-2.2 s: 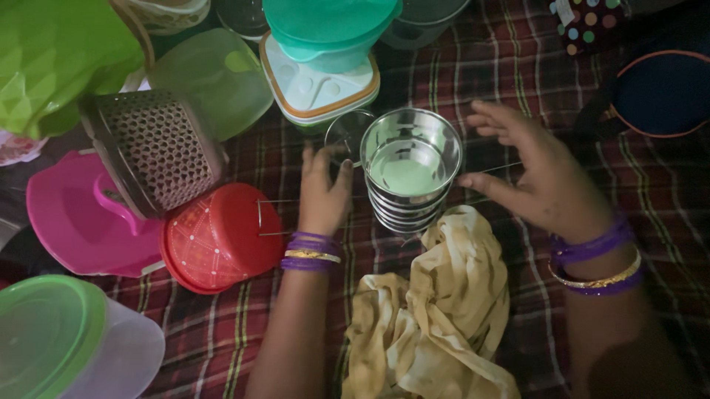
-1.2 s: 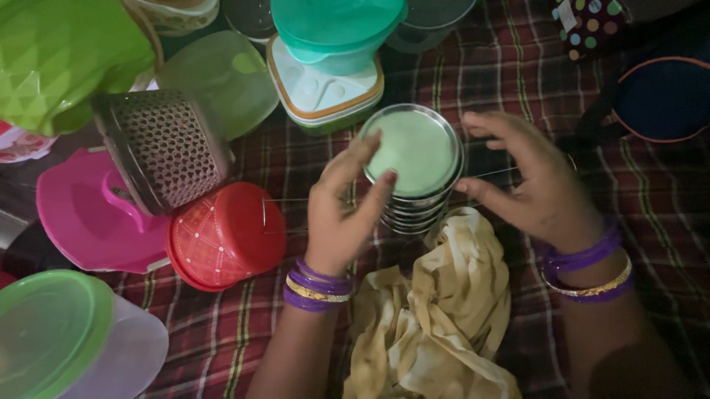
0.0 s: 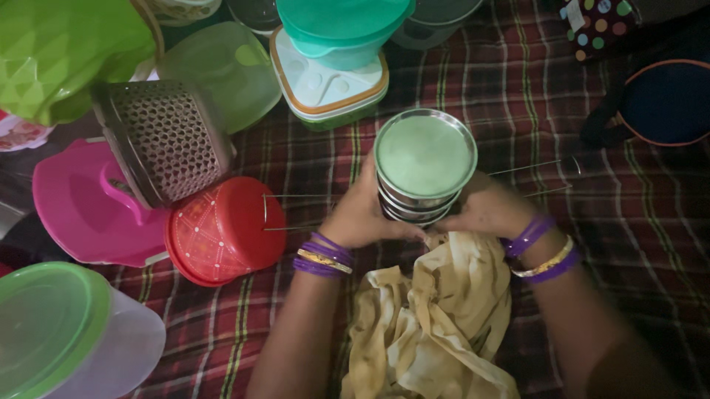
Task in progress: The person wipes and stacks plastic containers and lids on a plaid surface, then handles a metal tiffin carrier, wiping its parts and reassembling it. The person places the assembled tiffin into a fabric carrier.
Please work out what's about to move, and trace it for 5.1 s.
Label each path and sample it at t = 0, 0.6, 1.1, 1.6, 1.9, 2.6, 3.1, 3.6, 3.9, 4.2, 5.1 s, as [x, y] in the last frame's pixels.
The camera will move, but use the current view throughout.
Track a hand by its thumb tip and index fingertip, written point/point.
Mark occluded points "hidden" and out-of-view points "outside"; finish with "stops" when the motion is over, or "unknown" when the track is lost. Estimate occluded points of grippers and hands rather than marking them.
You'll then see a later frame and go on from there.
round steel tiffin lid: [425, 154] [427, 146] [424, 139] [423, 137] [420, 135] [420, 135] [420, 135] [420, 135] [420, 135] [420, 135] [436, 142]
stacked steel tiffin carrier with wire frame: [422, 181] [423, 176] [420, 170] [418, 167] [417, 168] [411, 172] [406, 168] [404, 163] [404, 166] [415, 172] [421, 172]
left hand: [421, 241]/[388, 132] [405, 234]/[397, 153] [406, 225]/[390, 145] [407, 225]/[391, 149] [410, 226]/[391, 150] [321, 192]/[278, 157] [325, 172]/[290, 132] [270, 141]/[262, 125] [263, 142]/[256, 127] [295, 154]/[292, 130] [355, 166]/[373, 122]
right hand: [431, 229]/[421, 171] [435, 230]/[430, 169] [429, 224]/[428, 167] [430, 222]/[432, 152] [463, 201]/[480, 131] [528, 168]/[554, 151] [518, 141]/[558, 101] [514, 119]/[556, 83] [513, 115]/[541, 85] [477, 146]/[511, 92] [453, 172]/[476, 105]

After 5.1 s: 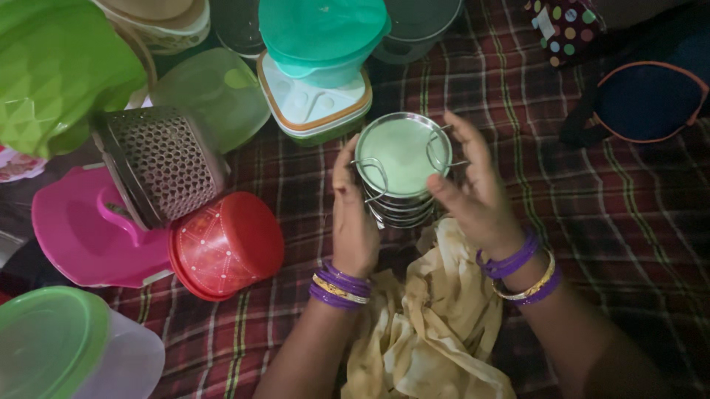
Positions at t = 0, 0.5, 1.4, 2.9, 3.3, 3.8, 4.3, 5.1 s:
round steel tiffin lid: [403, 155] [393, 154] [356, 180] [367, 169] [361, 168] [362, 167] [361, 164] [405, 161]
stacked steel tiffin carrier with wire frame: [403, 182] [398, 180] [365, 189] [365, 185] [362, 184] [362, 184] [361, 182] [383, 175]
left hand: [338, 180]/[355, 137] [310, 198]/[330, 129] [316, 196]/[320, 131] [385, 222]/[331, 135] [381, 220]/[325, 135] [382, 221]/[326, 133] [380, 217]/[318, 130] [408, 223]/[343, 130]
right hand: [431, 181]/[451, 116] [512, 154]/[446, 108] [434, 243]/[406, 145] [378, 238]/[383, 163] [409, 205]/[407, 153] [393, 215]/[388, 162] [403, 208]/[403, 156] [403, 222]/[413, 144]

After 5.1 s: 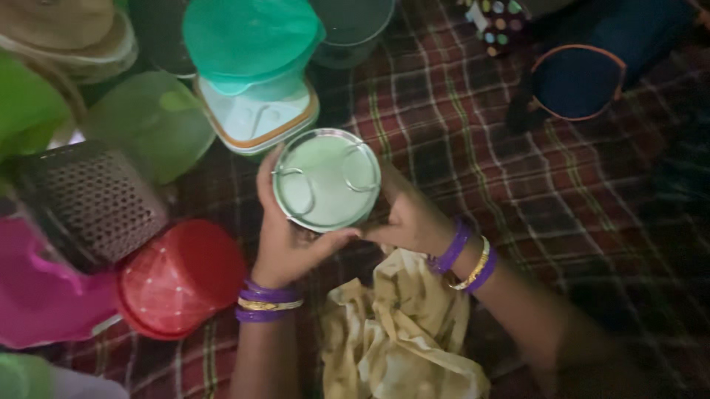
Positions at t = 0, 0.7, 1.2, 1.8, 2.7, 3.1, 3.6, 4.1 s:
round steel tiffin lid: [326, 180] [327, 163] [329, 163] [329, 164] [307, 154] [265, 146] [119, 190] [188, 250]
stacked steel tiffin carrier with wire frame: [327, 188] [332, 183] [333, 183] [334, 184] [316, 177] [293, 170] [205, 183] [248, 230]
navy fabric tiffin bag with orange trim: [608, 55] [617, 54] [632, 58] [585, 62] [553, 72] [544, 60] [470, 117] [391, 151]
left hand: [355, 236]/[281, 149] [351, 233]/[316, 167] [352, 232]/[314, 169] [355, 234]/[314, 164] [340, 225]/[294, 162] [332, 219]/[282, 164] [292, 230]/[269, 201] [309, 303]/[316, 266]
right hand: [355, 233]/[355, 153] [543, 94]/[638, 61] [559, 87]/[588, 83] [520, 113]/[646, 48] [564, 84]/[635, 56] [549, 91]/[614, 48] [534, 77]/[507, 61] [429, 134]/[401, 125]

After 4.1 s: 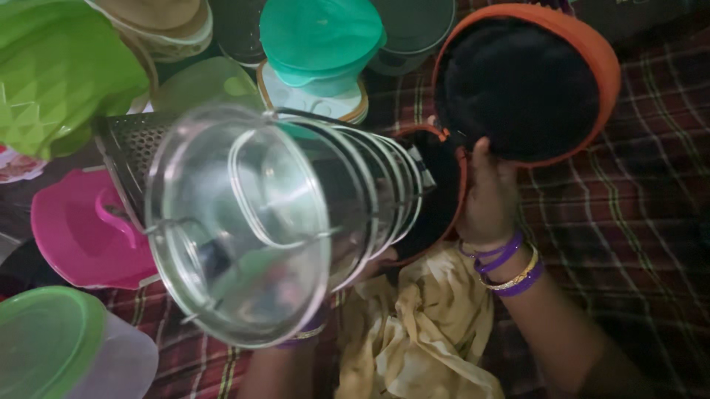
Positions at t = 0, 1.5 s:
stacked steel tiffin carrier with wire frame: [294, 216] [383, 206]
navy fabric tiffin bag with orange trim: [466, 150] [397, 170]
left hand: [343, 293]/[351, 260] [420, 242]/[336, 137]
right hand: [485, 144]/[456, 134] [444, 192]/[436, 122]

